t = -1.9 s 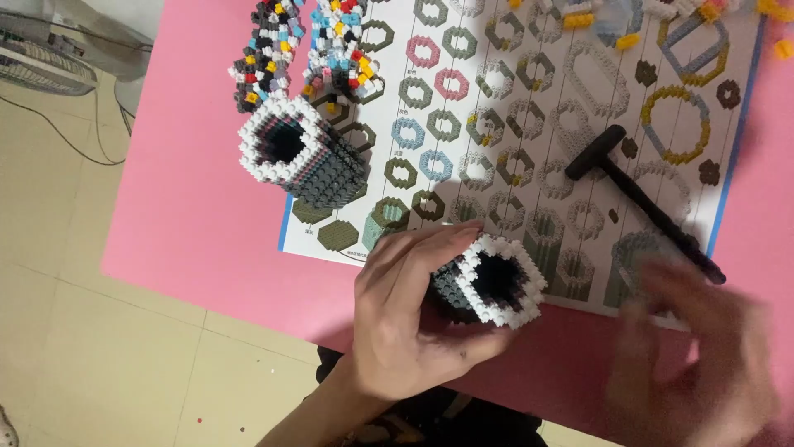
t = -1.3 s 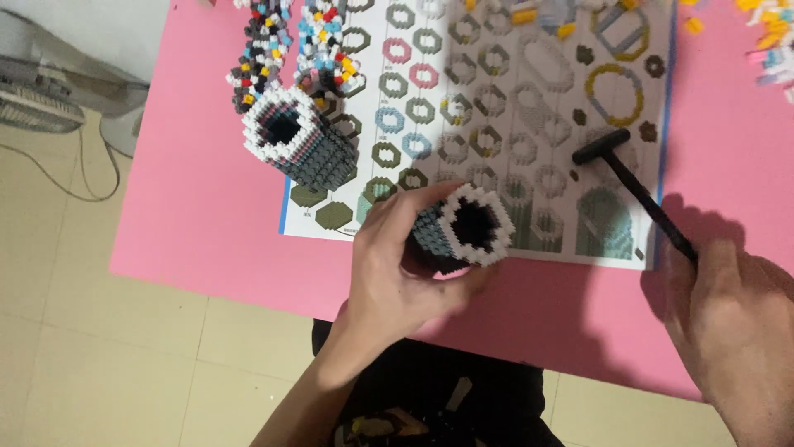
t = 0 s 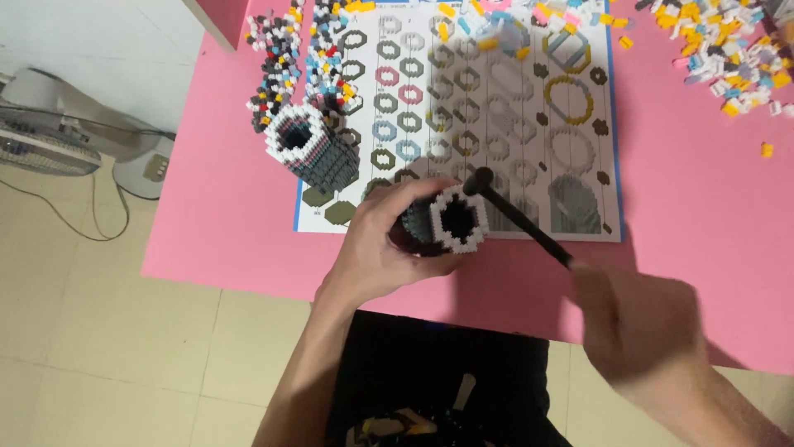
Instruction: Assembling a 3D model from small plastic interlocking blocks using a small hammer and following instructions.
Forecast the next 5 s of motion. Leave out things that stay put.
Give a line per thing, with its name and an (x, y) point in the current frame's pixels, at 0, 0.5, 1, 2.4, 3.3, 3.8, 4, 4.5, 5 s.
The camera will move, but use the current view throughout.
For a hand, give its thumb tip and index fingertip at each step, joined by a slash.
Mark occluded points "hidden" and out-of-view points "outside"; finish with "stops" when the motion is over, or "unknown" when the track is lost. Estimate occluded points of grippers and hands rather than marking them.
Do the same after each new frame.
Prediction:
small black hammer: (526, 227) (532, 234) (521, 279) (540, 255) (523, 258) (499, 276) (522, 288) (573, 319) (606, 214)
left hand: (462, 255)/(451, 188) (463, 257)/(437, 159) (462, 252)/(441, 187) (471, 253)/(448, 192) (467, 250)/(446, 192) (467, 258)/(445, 195) (466, 252)/(442, 191) (467, 249)/(446, 190) (462, 271)/(439, 217)
right hand: (582, 284)/(599, 332) (581, 293)/(592, 328) (581, 328)/(583, 343) (602, 303)/(553, 317) (608, 329)/(612, 367) (553, 324)/(560, 351) (592, 339)/(598, 382) (608, 403)/(602, 369) (633, 271)/(620, 240)

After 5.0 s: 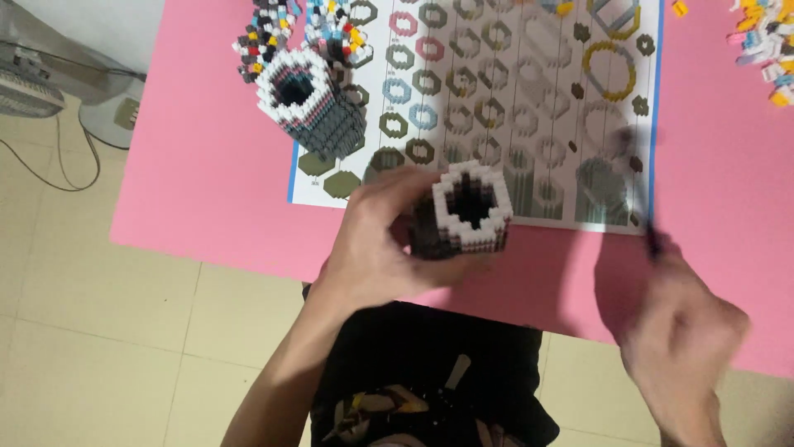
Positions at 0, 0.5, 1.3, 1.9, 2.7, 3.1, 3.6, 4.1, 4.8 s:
small black hammer: (646, 205) (587, 179) stops
gray block tube with striped white rim: (460, 217) (471, 288) (392, 318) (409, 324) (415, 317) (413, 288) (416, 317) (443, 109) (402, 103)
gray block tube with striped white rim: (311, 104) (311, 104) (311, 104) (311, 104) (311, 104) (311, 104) (311, 104) (307, 99) (310, 141)
left hand: (487, 262)/(465, 198) (506, 303)/(510, 253) (380, 359)/(401, 294) (394, 362)/(412, 299) (388, 360)/(413, 240) (399, 294)/(408, 231) (368, 287)/(424, 267) (336, 112)/(242, 49) (274, 146)/(277, 124)
right hand: (662, 268)/(649, 232) (485, 371)/(526, 204) (379, 379)/(381, 260) (393, 386)/(389, 261) (395, 320)/(399, 245) (432, 274)/(408, 226) (416, 400)/(388, 257) (443, 150)/(412, 53) (389, 111)/(389, 47)

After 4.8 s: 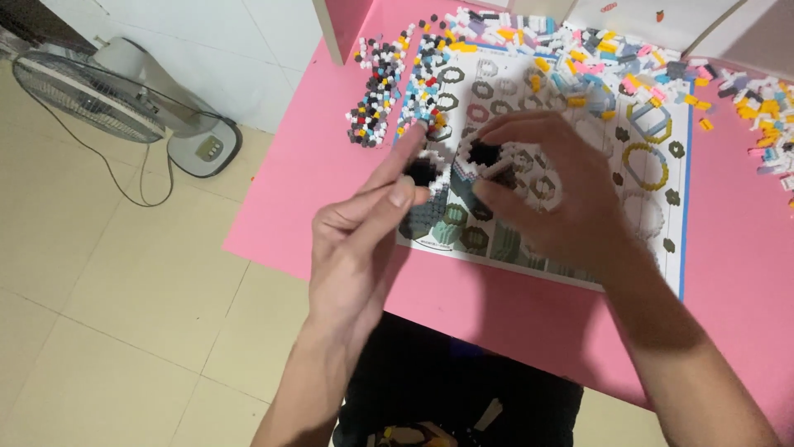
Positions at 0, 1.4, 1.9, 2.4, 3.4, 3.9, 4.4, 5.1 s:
gray block tube with striped white rim: (423, 195) (428, 192) (428, 192) (428, 192) (428, 192) (428, 192) (427, 186) (449, 214)
left hand: (411, 195)/(420, 181) (472, 280)/(376, 78) (469, 294)/(397, 89) (460, 285)/(379, 122) (486, 323)/(418, 117) (458, 279)/(374, 132) (443, 222)/(417, 145) (476, 228)/(455, 175)
right hand: (478, 181)/(486, 140) (431, 298)/(436, 319) (448, 300)/(446, 297) (435, 276)/(468, 318) (432, 239)/(430, 336) (408, 301)/(435, 329) (449, 187)/(501, 143) (467, 200)/(495, 201)

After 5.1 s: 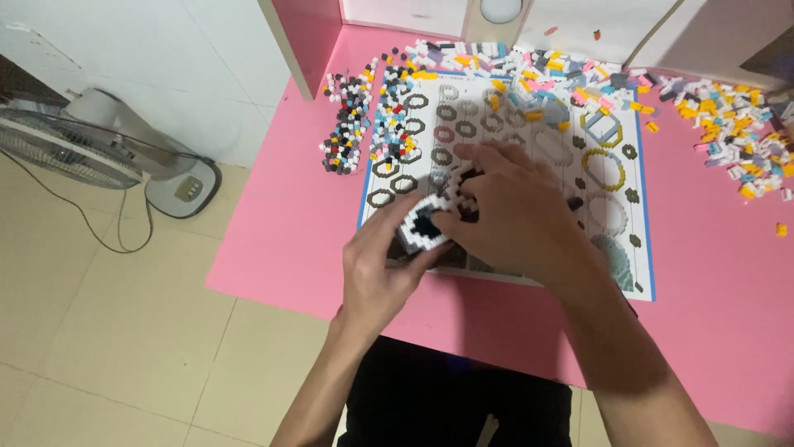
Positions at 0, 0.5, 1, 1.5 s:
gray block tube with striped white rim: (462, 192) (485, 176) (517, 155) (481, 152)
gray block tube with striped white rim: (422, 232) (446, 240) (469, 213) (472, 249)
left hand: (449, 243)/(422, 195) (482, 255)/(439, 196) (393, 250)/(413, 187) (403, 277)/(424, 180)
right hand: (437, 217)/(465, 216) (466, 204)/(465, 181) (497, 206)/(521, 168) (467, 200)/(473, 189)

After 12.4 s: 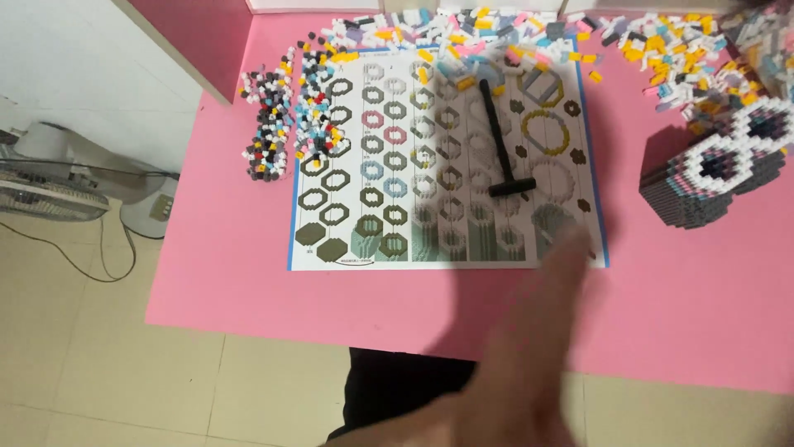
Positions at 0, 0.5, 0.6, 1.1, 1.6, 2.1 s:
small black hammer: (498, 140) (498, 140) (498, 140) (498, 140) (498, 140) (532, 159)
left hand: (643, 353)/(630, 206) outside (724, 410)/(716, 326) (237, 172)/(192, 112) (246, 195)/(255, 227) (247, 198)/(245, 224)

